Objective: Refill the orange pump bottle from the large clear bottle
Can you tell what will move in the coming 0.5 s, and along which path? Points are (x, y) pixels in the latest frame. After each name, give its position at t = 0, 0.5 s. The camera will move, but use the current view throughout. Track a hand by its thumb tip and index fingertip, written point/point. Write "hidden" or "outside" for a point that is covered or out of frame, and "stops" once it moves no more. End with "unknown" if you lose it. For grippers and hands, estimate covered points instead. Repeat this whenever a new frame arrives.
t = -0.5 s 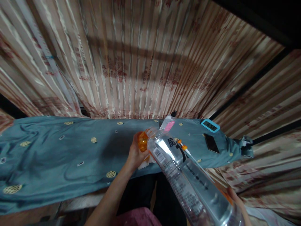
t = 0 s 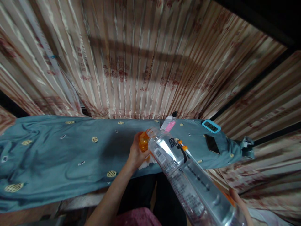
right hand: (229, 193)/(224, 163) (224, 187)/(218, 160)

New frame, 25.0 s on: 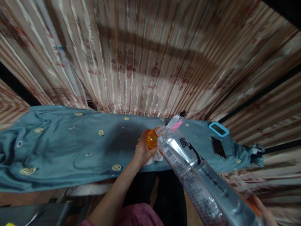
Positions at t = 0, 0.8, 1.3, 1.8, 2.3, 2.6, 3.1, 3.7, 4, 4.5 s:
right hand: (242, 189)/(235, 166) (243, 189)/(234, 168) (245, 188)/(235, 168) (243, 192)/(234, 172) (244, 193)/(239, 168) (239, 191)/(241, 166) (236, 192)/(233, 168) (240, 190)/(233, 166) (243, 191)/(237, 167) (237, 192)/(232, 170)

